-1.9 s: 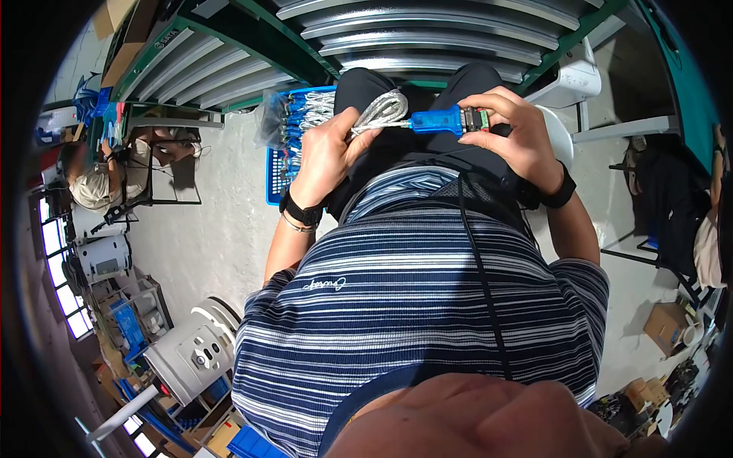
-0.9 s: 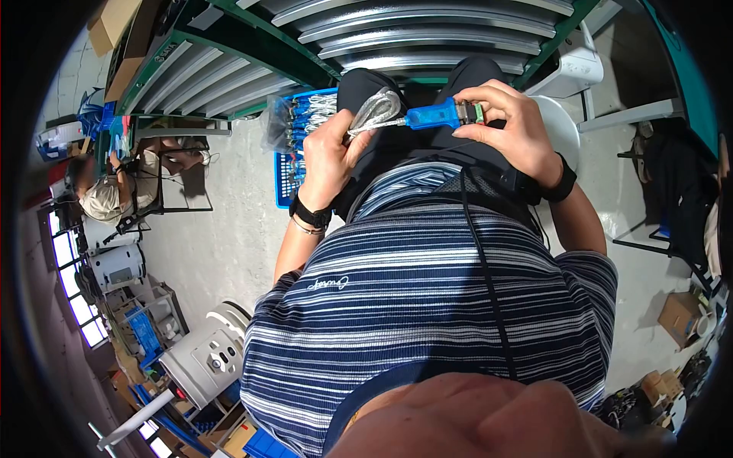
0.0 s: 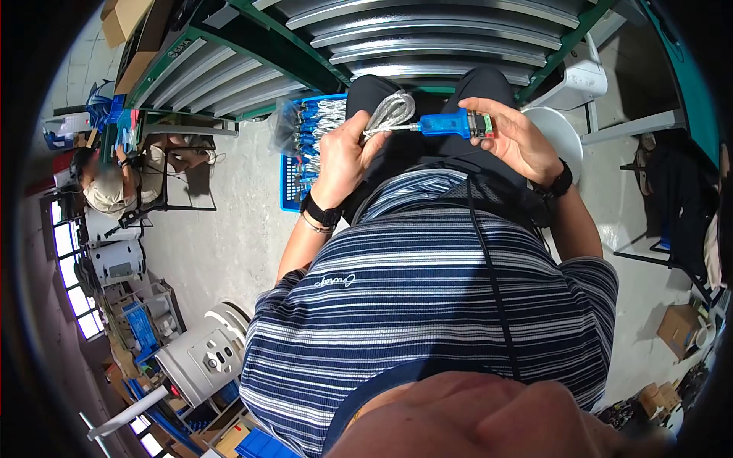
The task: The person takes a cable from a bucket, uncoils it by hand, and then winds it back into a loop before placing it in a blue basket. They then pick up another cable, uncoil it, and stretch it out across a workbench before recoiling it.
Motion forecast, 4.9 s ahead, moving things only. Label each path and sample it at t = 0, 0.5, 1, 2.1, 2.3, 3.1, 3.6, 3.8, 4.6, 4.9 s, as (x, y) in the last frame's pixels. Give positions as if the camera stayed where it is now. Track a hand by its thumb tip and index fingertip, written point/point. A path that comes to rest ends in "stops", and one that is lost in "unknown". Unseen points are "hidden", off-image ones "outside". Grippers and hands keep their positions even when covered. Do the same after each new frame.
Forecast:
silver cable with blue adapter: (405, 118) (411, 121) (420, 126) (430, 122) (417, 127) (309, 139) hidden hidden hidden hidden
left hand: (387, 133)/(366, 132) (390, 132)/(370, 133) (398, 136)/(380, 135) (418, 162)/(408, 147) (411, 175)/(403, 159) (314, 136)/(321, 134) (325, 176)/(326, 189) (322, 175)/(326, 186) (338, 122)/(339, 134) (341, 119)/(339, 131)
right hand: (498, 108)/(464, 106) (514, 126)/(447, 122) (522, 136)/(462, 122) (428, 102)/(416, 112) (411, 94)/(418, 118) (492, 155)/(498, 153) (407, 154)/(409, 146) (416, 153)/(417, 146) (432, 113)/(428, 108) (442, 111)/(439, 106)

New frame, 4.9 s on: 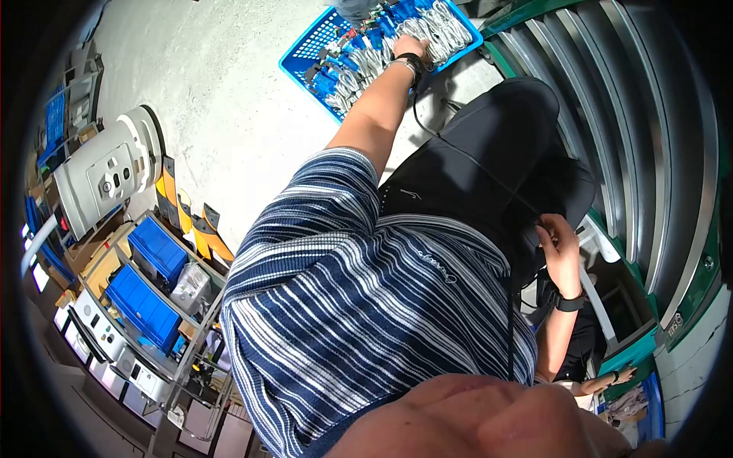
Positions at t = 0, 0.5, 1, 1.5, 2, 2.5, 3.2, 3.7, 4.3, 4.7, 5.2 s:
left hand: (431, 42)/(413, 47) (429, 44)/(421, 52) (438, 50)/(420, 52) (450, 35)/(444, 40) (445, 41)/(446, 48) (436, 31)/(423, 39) unknown
right hand: (542, 230)/(544, 222) (541, 228)/(544, 220) (540, 234)/(542, 226) (543, 231)/(546, 221) (544, 228)/(547, 220) (554, 245)/(561, 228) (522, 251)/(522, 250) (525, 236)/(519, 233) (512, 221)/(517, 219) (515, 214)/(520, 209) (505, 200)/(509, 195)

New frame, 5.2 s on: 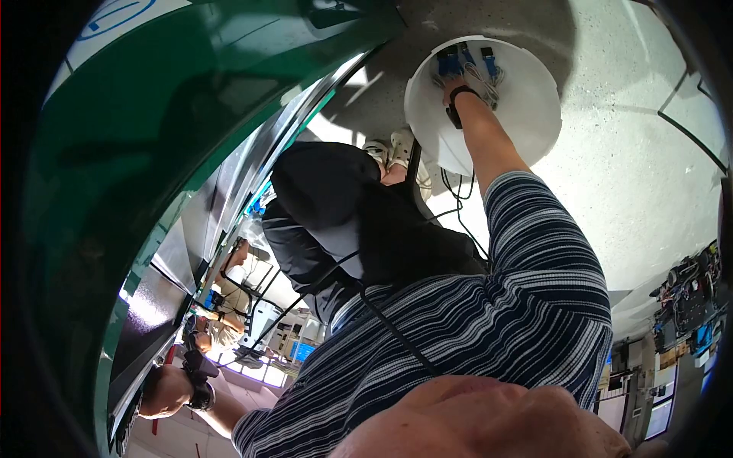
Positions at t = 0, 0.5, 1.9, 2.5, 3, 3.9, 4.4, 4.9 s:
silver cable with blue adapter: (450, 71) (455, 85) (265, 312) (278, 321) (281, 323) (291, 318) (300, 321) (302, 329)
left hand: (130, 378)/(128, 391) (126, 352)/(112, 365) (290, 315)/(274, 308) (278, 328)/(279, 321) (277, 329)/(282, 324) (295, 315)/(306, 315) (310, 325)/(318, 320) (305, 330)/(302, 332)
right hand: (447, 97)/(448, 81) (457, 73)/(457, 78) (268, 318)/(263, 305) (279, 320)/(280, 309) (281, 322)/(278, 310) (301, 324)/(288, 321) (310, 326)/(303, 320) (307, 328)/(302, 322)

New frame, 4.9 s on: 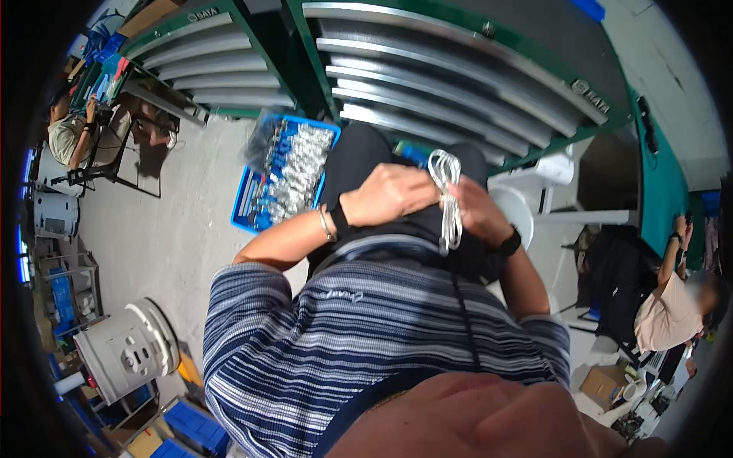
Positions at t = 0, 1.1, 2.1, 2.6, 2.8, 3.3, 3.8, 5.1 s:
silver cable with blue adapter: (446, 192) (441, 180) (449, 173) (448, 186) (446, 174) (445, 187) (448, 175) (440, 188)
left hand: (427, 200)/(427, 196) (430, 185)/(429, 180) (430, 189)/(428, 185) (428, 192)/(430, 184) (433, 177)/(427, 184) (428, 198)/(432, 193) (429, 183)/(431, 199) (423, 195)/(424, 190)
right hand: (445, 198)/(443, 189) (440, 190)/(437, 173) (448, 182)/(447, 167) (449, 186)/(439, 171) (444, 187)/(443, 165) (451, 179)/(441, 172) (446, 186)/(445, 167) (446, 181)/(434, 173)

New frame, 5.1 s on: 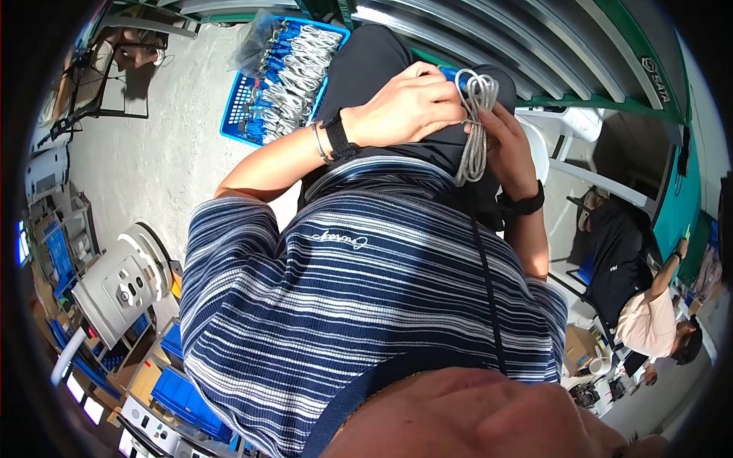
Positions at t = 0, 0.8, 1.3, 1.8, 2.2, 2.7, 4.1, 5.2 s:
silver cable with blue adapter: (475, 117) (488, 110) (535, 158) hidden hidden hidden hidden hidden
left hand: (455, 121)/(457, 115) (470, 116)/(466, 123) (502, 137)/(507, 138) unknown
right hand: (484, 110)/(469, 96) (485, 119)/(487, 96) (547, 142)/(523, 117) unknown

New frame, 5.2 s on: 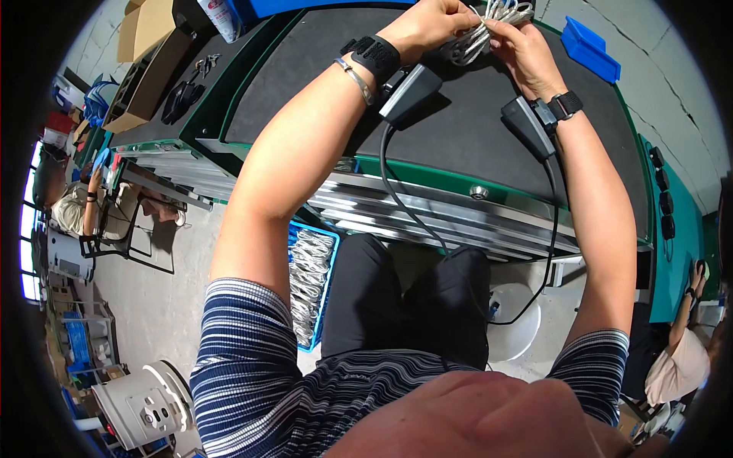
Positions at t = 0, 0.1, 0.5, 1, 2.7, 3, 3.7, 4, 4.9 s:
silver cable with blue adapter: (483, 31) (488, 31) (507, 27) (490, 25) (510, 123) (566, 155) (576, 139) (566, 88) (548, 37)
left hand: (476, 17)/(474, 30) (473, 20)/(471, 32) (439, 21)/(432, 21) (487, 24)/(486, 26) (488, 79)/(502, 81) (484, 134)/(508, 113) (508, 116)/(496, 105) (522, 84)/(507, 95) (502, 38)/(502, 49)
right hand: (491, 19)/(485, 18) (503, 19)/(493, 20) (527, 14)/(519, 14) (499, 17)/(492, 1) unknown

